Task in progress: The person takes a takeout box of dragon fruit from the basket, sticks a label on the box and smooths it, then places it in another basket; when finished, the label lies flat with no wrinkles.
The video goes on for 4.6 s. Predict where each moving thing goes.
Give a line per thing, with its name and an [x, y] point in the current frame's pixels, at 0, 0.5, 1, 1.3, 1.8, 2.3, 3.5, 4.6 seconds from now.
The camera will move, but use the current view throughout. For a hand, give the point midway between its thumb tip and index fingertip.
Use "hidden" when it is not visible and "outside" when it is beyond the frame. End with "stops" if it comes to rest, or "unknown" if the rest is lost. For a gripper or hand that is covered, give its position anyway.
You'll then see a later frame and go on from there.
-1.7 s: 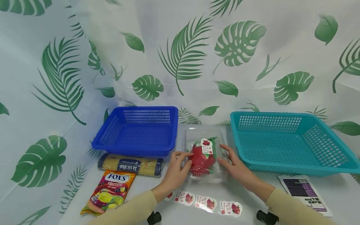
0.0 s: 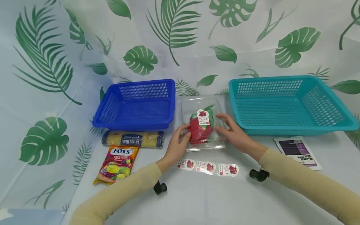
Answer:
clear plastic takeout box of dragon fruit with label: [202, 124] [202, 127] [203, 126] [203, 124] [203, 123] [206, 117] [221, 92] [231, 83]
left hand: [195, 129] [196, 133] [195, 130] [190, 128] [190, 128] [190, 128] [207, 133] [245, 118]
right hand: [221, 121] [222, 124] [224, 122] [224, 120] [225, 117] [229, 110] [247, 86] [260, 79]

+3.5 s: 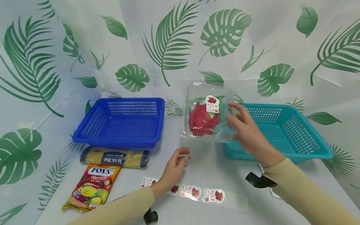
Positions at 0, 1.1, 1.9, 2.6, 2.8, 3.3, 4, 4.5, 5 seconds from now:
clear plastic takeout box of dragon fruit with label: [209, 112] [218, 105] [240, 106] [255, 116] [256, 119] [258, 123] [258, 128] stops
left hand: [194, 152] [231, 139] stops
right hand: [233, 108] [244, 102] [266, 103] [281, 110] [282, 112] [282, 115] [279, 118] [280, 119] [278, 122]

